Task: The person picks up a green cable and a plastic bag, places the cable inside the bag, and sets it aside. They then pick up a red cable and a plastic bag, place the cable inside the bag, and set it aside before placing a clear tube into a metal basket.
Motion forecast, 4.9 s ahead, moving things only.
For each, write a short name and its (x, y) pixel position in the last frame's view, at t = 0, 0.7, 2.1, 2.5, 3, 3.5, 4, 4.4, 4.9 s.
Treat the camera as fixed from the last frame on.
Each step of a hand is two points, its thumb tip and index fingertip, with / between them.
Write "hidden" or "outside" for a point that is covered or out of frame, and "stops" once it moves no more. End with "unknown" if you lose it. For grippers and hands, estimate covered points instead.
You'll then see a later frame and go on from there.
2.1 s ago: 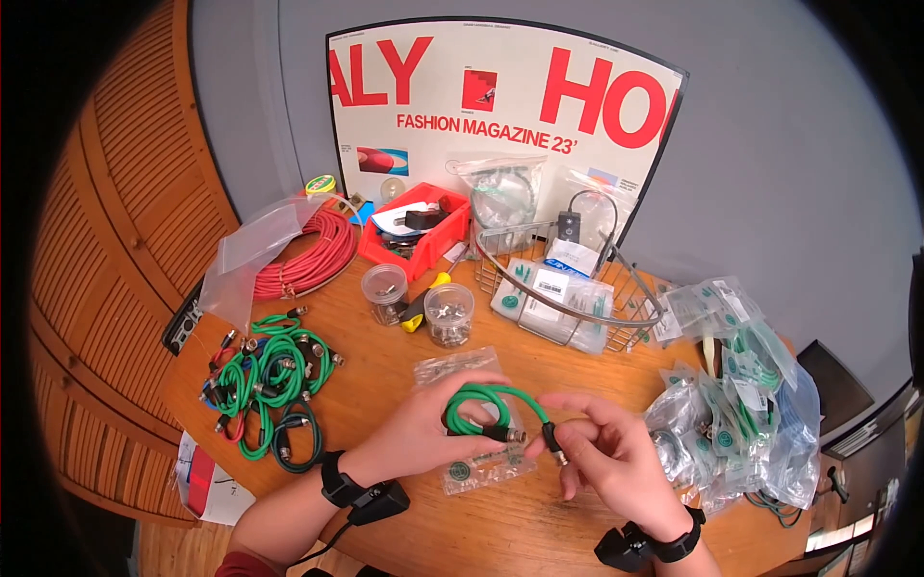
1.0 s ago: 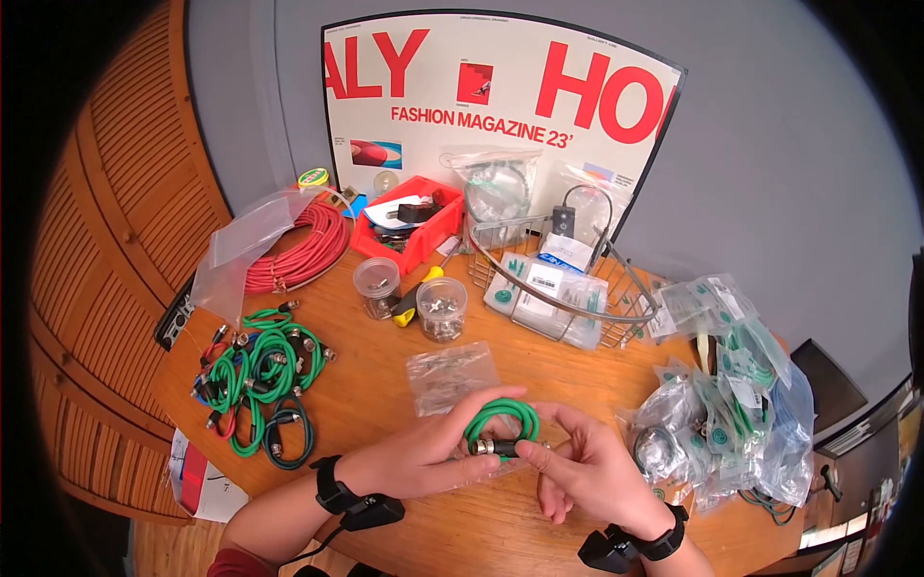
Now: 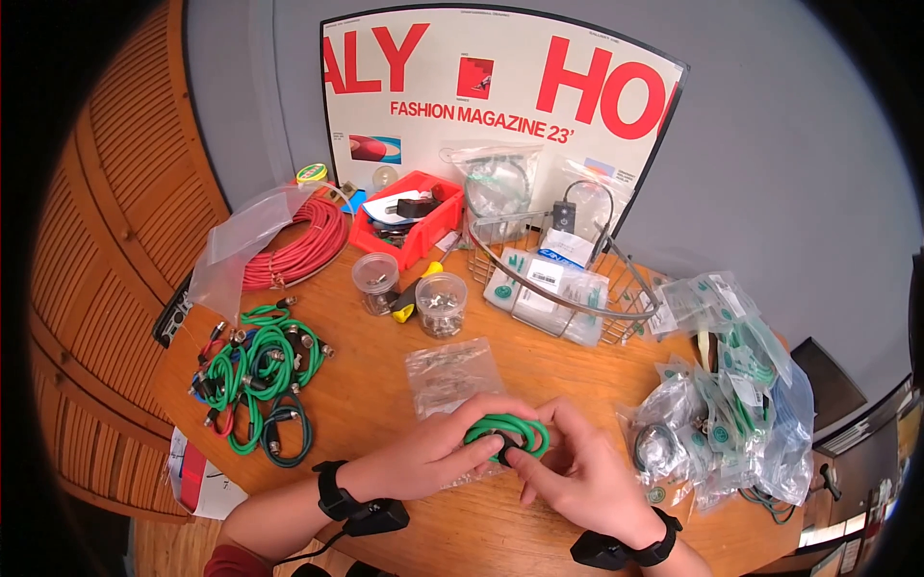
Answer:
coiled green cable: (507, 436) (489, 435) (501, 423) (513, 420) (614, 324) (557, 365) (537, 408) (510, 455) (513, 412)
clear plastic bag with white label: (456, 392) (456, 392) (456, 392) (456, 392) (473, 408) (489, 384) (462, 426) (522, 452) (505, 449)
left hand: (496, 452)/(523, 411) (489, 428)/(508, 406) (508, 461)/(517, 390) (504, 461)/(524, 397) (454, 439)/(472, 394) (456, 360)/(481, 348) (477, 400)/(483, 379) (484, 424)/(498, 402) (492, 435)/(505, 370)
right hand: (514, 455)/(523, 432) (524, 441)/(512, 446) (529, 433)/(525, 419) (529, 440)/(537, 412) (623, 371)/(630, 326) (581, 406)/(587, 360) (572, 429)/(569, 390) (546, 461)/(526, 425) (547, 419)/(530, 393)

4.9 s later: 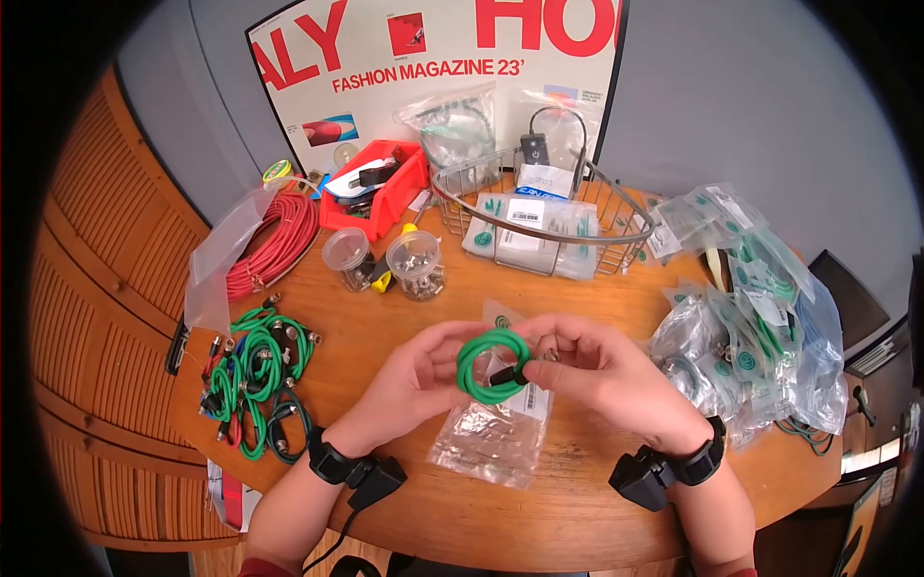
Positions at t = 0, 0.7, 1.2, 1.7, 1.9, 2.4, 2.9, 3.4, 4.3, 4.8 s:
coiled green cable: (494, 366) (478, 465) (491, 449) (496, 386) (503, 378) (506, 367) (549, 292) (574, 268) (536, 312) (551, 297)
clear plastic bag with white label: (498, 408) (496, 387) (463, 450) (498, 423) (508, 423) (499, 395) (492, 352) (511, 373) (491, 361) (486, 363)
left hand: (481, 395)/(486, 321) (473, 386)/(482, 347) (477, 392)/(491, 361) (459, 382)/(482, 322) (473, 404)/(486, 321) (447, 365)/(446, 293) (441, 348)/(412, 279) (462, 368)/(433, 286) (449, 350)/(406, 272) (434, 338)/(401, 277)
right hand: (532, 368)/(512, 341) (500, 457)/(487, 436) (514, 434)/(506, 419) (532, 381)/(515, 357) (536, 364)/(519, 341) (538, 359)/(519, 331) (584, 296)/(567, 270) (609, 277)/(602, 241) (569, 317)/(563, 286) (592, 293)/(571, 287)

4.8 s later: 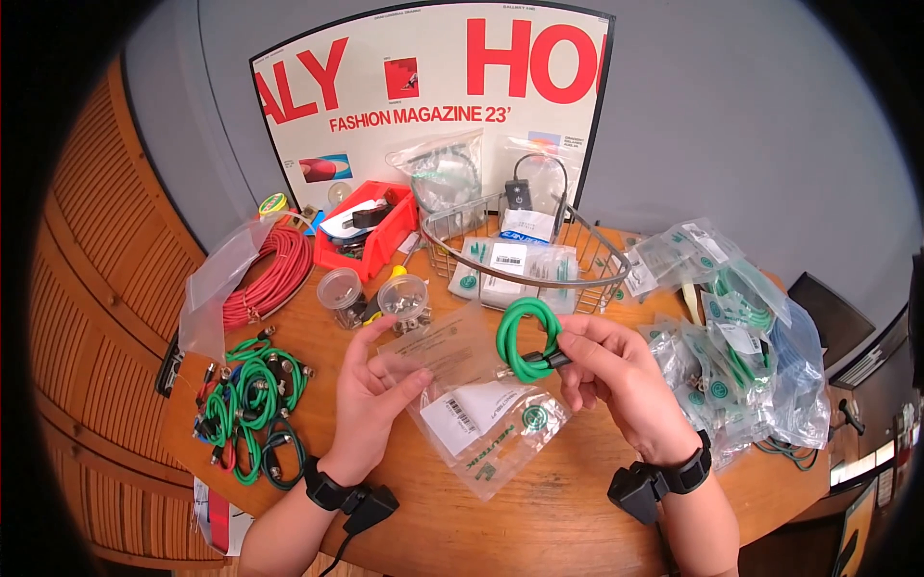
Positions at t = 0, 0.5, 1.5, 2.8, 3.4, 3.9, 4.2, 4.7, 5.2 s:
coiled green cable: (528, 340) (515, 345) (483, 386) (473, 398) (459, 417) (409, 395) (398, 398) (432, 400) (441, 376)
clear plastic bag with white label: (471, 400) (467, 391) (452, 402) (472, 422) (461, 424) (426, 391) (425, 394) (470, 384) (472, 358)
left hand: (423, 376)/(393, 319) (430, 379)/(402, 315) (420, 373)/(443, 346) (421, 371)/(471, 361) (409, 362)/(481, 376) (374, 349)/(439, 332) (368, 350)/(429, 321) (403, 361)/(425, 319) (382, 346)/(407, 309)
right hand: (564, 337)/(547, 330) (540, 355)/(529, 349) (508, 390)/(504, 379) (512, 386)/(495, 383) (496, 417)/(479, 397) (481, 457)/(467, 369) (478, 424)/(485, 356) (520, 384)/(513, 368) (518, 366)/(494, 359)

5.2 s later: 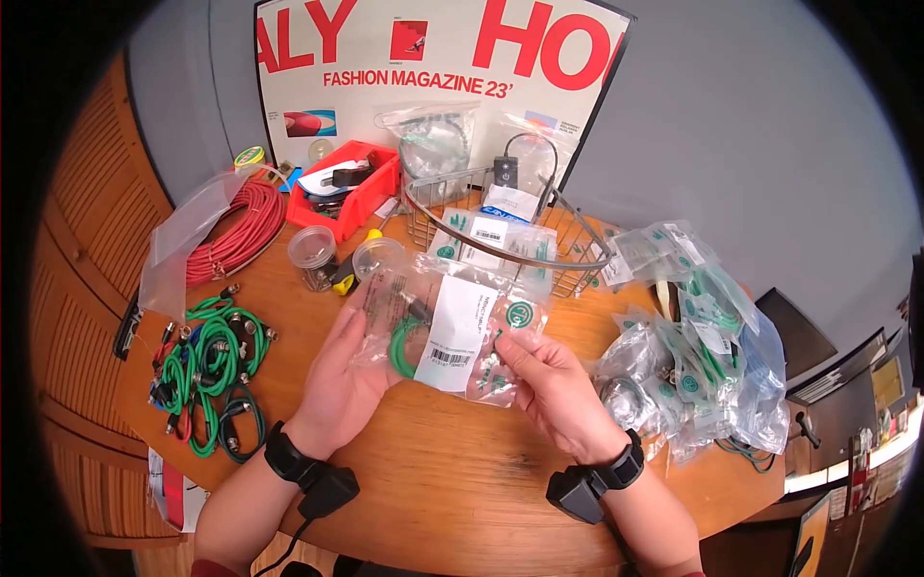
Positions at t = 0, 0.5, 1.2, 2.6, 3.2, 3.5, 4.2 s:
coiled green cable: (419, 346) (456, 384) (746, 477) hidden (672, 470) stops
clear plastic bag with white label: (453, 329) (490, 382) (752, 480) hidden (677, 462) stops
left hand: (360, 309)/(388, 272) (421, 361)/(433, 309) (438, 387)/(458, 366) (434, 383)/(450, 373) (437, 331)/(448, 326) (445, 313)/(453, 306) (452, 311)/(458, 306)
right hand: (502, 341)/(476, 332) (539, 394)/(516, 360) (762, 494)/(769, 469) (539, 401)/(529, 365) (562, 325)/(551, 308) (561, 325)/(547, 307) (559, 323)/(551, 300)

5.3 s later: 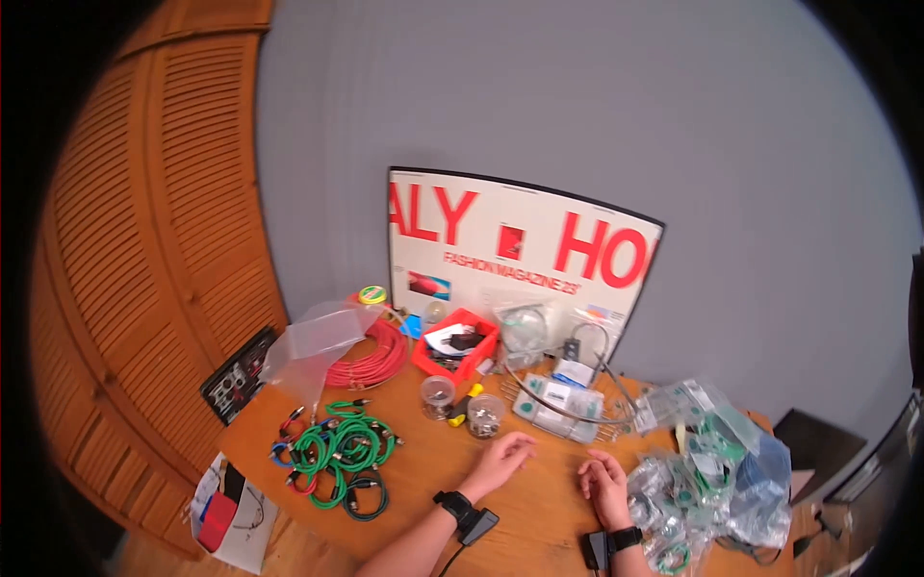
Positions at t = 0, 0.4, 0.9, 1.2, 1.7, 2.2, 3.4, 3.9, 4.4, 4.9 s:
left hand: (529, 448)/(536, 445) (529, 447)/(534, 444) (526, 445)/(533, 442) (529, 445)/(534, 442) (526, 444)/(532, 441) (529, 443)/(534, 443) (521, 438)/(528, 436) (522, 435)/(528, 428) (521, 435)/(525, 440) (518, 427)/(508, 442)
right hand: (595, 462)/(590, 452) (596, 463)/(589, 453) (594, 464)/(587, 454) (594, 465)/(587, 453) (595, 463)/(586, 453) (596, 464)/(587, 453) (610, 458)/(591, 457) (610, 460)/(592, 460) (609, 461)/(592, 462) (609, 464)/(592, 474)

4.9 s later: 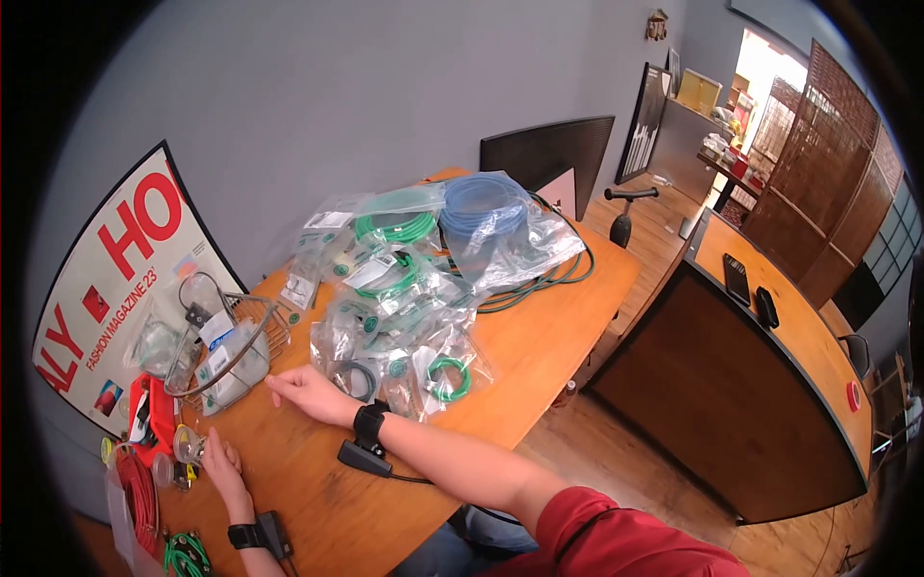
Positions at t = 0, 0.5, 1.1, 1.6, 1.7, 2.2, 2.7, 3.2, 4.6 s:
left hand: (209, 431)/(220, 449) (204, 432)/(219, 431) (216, 436)/(228, 434) (219, 432)/(231, 431) (216, 434)/(228, 434) (214, 436)/(224, 434) (215, 436)/(227, 436) (207, 441)/(220, 446) (153, 507)/(148, 504)
right hand: (269, 383)/(275, 403) (276, 384)/(264, 387) (272, 391)/(264, 397) (274, 389)/(270, 392) (273, 389)/(270, 395) (276, 384)/(273, 389) (279, 382)/(273, 385) (277, 386)/(270, 387) (275, 392)/(269, 393)

